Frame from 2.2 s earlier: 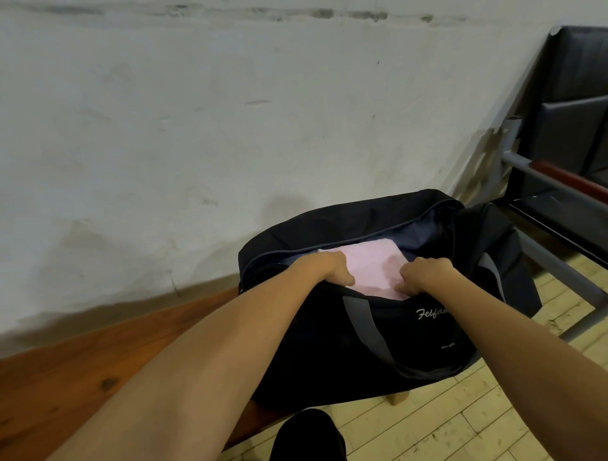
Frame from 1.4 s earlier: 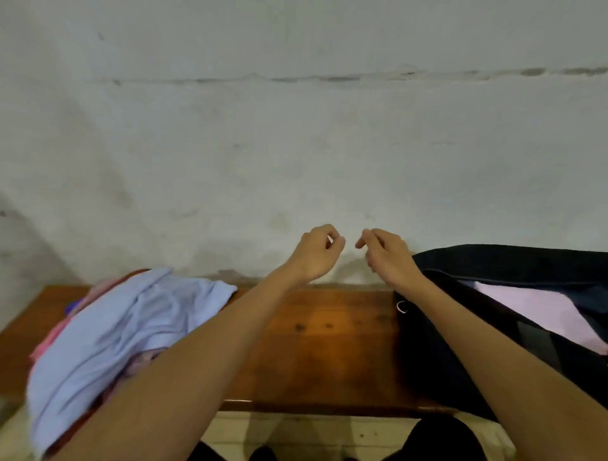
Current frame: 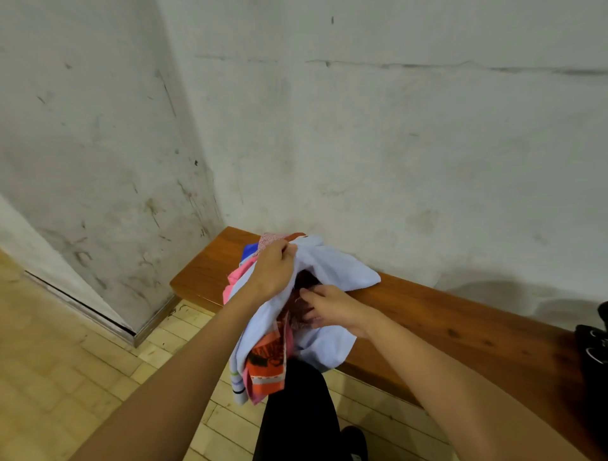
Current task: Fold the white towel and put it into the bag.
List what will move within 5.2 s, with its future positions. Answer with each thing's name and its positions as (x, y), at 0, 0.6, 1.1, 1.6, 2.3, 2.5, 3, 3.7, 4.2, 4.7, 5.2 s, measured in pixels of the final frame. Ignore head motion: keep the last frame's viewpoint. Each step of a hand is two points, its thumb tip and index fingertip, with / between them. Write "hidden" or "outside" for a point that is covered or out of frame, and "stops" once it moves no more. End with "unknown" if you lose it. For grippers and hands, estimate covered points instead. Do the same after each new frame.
white towel with stripes: (290, 280) (285, 285) (308, 277) (342, 256) (412, 267) (438, 251) (515, 225) (510, 246) (512, 272) (469, 369) (453, 371)
left hand: (289, 245)/(288, 262) (298, 220)/(298, 244) unknown
right hand: (299, 290)/(296, 302) (301, 245)/(286, 247) (341, 177)/(314, 195) (402, 139)/(382, 145) (503, 176)/(494, 197) (587, 163)/(575, 165) outside outside outside outside/(584, 453) (545, 400)/(550, 400)

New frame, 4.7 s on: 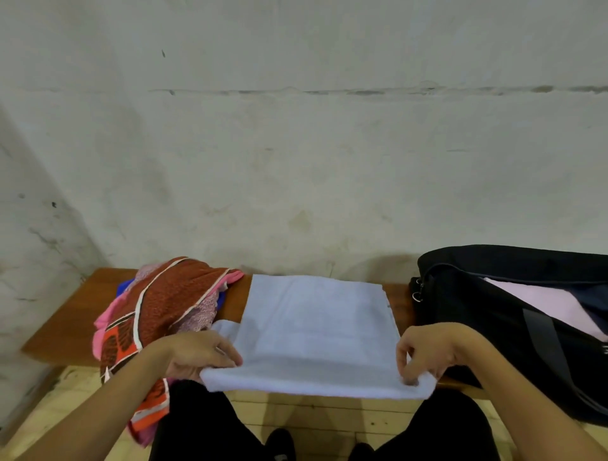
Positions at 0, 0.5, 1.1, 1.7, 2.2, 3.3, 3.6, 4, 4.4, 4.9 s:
left hand: (233, 367)/(240, 367) (246, 340)/(248, 339) (261, 315)/(263, 309) (266, 287)/(247, 275) (259, 279)/(255, 285) (252, 295)/(256, 295) (252, 294)/(255, 295) (247, 293)/(253, 293) (249, 293)/(255, 292) (247, 270)/(251, 274)
right hand: (401, 380)/(397, 372) (384, 343)/(388, 342) (382, 316)/(381, 304) (372, 309)/(372, 296) (381, 295)/(376, 294) (393, 301)/(390, 304) (387, 302)/(387, 301) (391, 300)/(385, 304) (387, 299)/(381, 297) (396, 265)/(388, 269)

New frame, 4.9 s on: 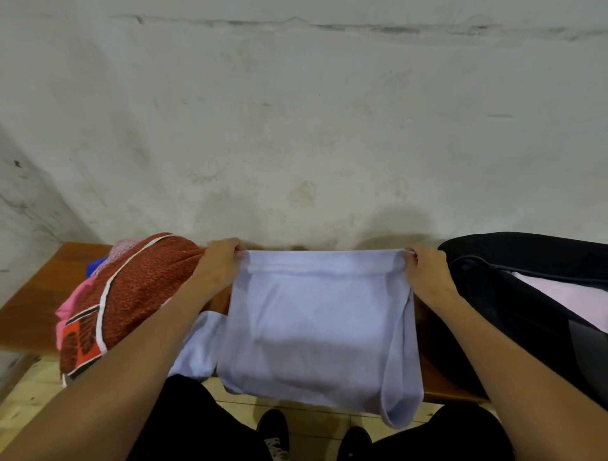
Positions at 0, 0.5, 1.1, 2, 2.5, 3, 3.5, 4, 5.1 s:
white towel with stripes: (321, 328) (328, 195) (328, 233) (310, 328) (311, 321) (312, 313) (312, 314) (313, 298) (315, 298)
left hand: (237, 253)/(242, 258) (217, 149)/(228, 150) (231, 195)/(236, 197) (198, 372)/(205, 366) (217, 305)/(218, 312) (216, 312)/(224, 315) (220, 307)/(225, 311) (229, 254)/(232, 259) (243, 260)/(248, 259)
right hand: (414, 255)/(403, 258) (448, 162)/(436, 160) (424, 203)/(417, 203) (427, 380)/(416, 385) (403, 328)/(408, 330) (402, 321)/(402, 327) (400, 315)/(401, 321) (400, 269)/(400, 281) (391, 268)/(388, 271)

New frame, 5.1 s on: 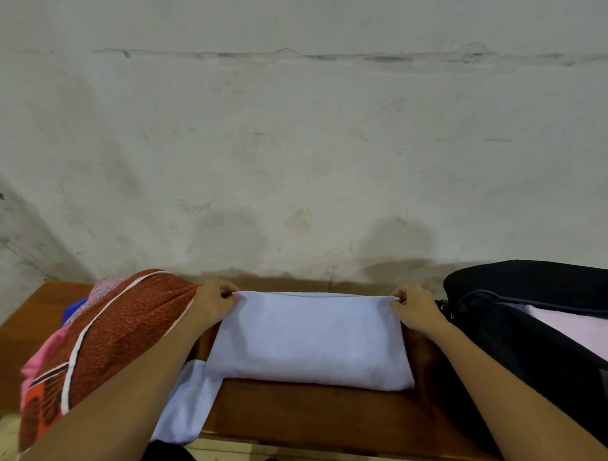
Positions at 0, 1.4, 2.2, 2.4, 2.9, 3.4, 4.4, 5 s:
left hand: (235, 298)/(240, 297) (228, 385)/(223, 379) (215, 373)/(216, 376) (220, 379)/(223, 374) (234, 369)/(241, 365) (248, 370)/(240, 358) (326, 325)/(322, 298) (286, 320)/(278, 290)
right hand: (395, 303)/(392, 307) (412, 388)/(405, 380) (399, 387)/(409, 388) (397, 389)/(402, 384) (409, 389)/(408, 371) (398, 359)/(394, 336) (334, 326)/(338, 294) (366, 329)/(377, 300)

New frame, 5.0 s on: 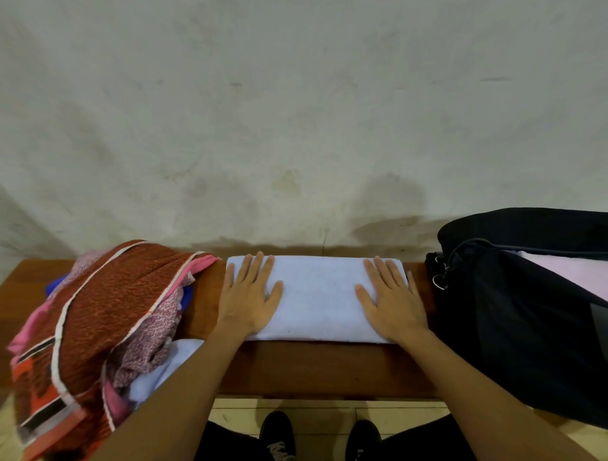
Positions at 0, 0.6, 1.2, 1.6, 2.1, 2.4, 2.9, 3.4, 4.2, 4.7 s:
white towel with stripes: (319, 298) (319, 298) (319, 300) (333, 302) (301, 317) (288, 328) (307, 324) (314, 315) (322, 319) (314, 316)
left hand: (279, 282)/(269, 253) (251, 280)/(230, 256) (251, 287)/(225, 271) (269, 278)/(262, 268) (222, 274)/(225, 283) (211, 252)/(211, 267) (318, 257)/(314, 256) (345, 270)/(335, 260) (311, 277)/(309, 264) (299, 305)/(285, 268)
right hand: (361, 285)/(370, 256) (372, 285)/(391, 258) (317, 305)/(323, 272) (259, 312)/(275, 276) (224, 322)/(226, 301) (228, 314)/(226, 309) (323, 320)/(325, 325) (355, 320)/(356, 340) (363, 321)/(369, 313) (315, 305)/(320, 266)

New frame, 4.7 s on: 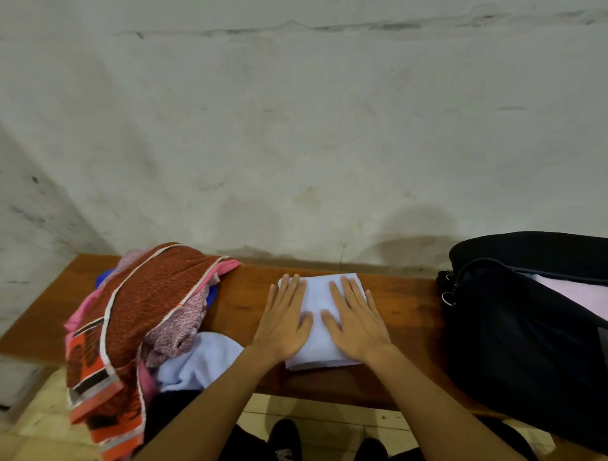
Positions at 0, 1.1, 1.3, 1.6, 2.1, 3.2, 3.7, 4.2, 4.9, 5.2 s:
white towel with stripes: (321, 319) (321, 319) (321, 319) (321, 319) (321, 319) (321, 319) (333, 318) (348, 305) (405, 291) (478, 276)
left hand: (312, 309)/(301, 275) (316, 358)/(296, 310) (303, 354)/(296, 328) (307, 365)/(303, 341) (316, 351)/(304, 306) (301, 311)/(282, 284) (303, 309)/(299, 287) (308, 252)/(318, 254) (384, 234)/(388, 248) (458, 268)/(452, 243)
right hand: (326, 310)/(333, 275) (311, 339)/(313, 303) (317, 339)/(314, 303) (330, 333)/(328, 298) (335, 328)/(329, 288) (332, 323)/(343, 287) (302, 364)/(313, 310) (356, 286)/(350, 288) (440, 286)/(425, 280) (527, 270)/(512, 262)

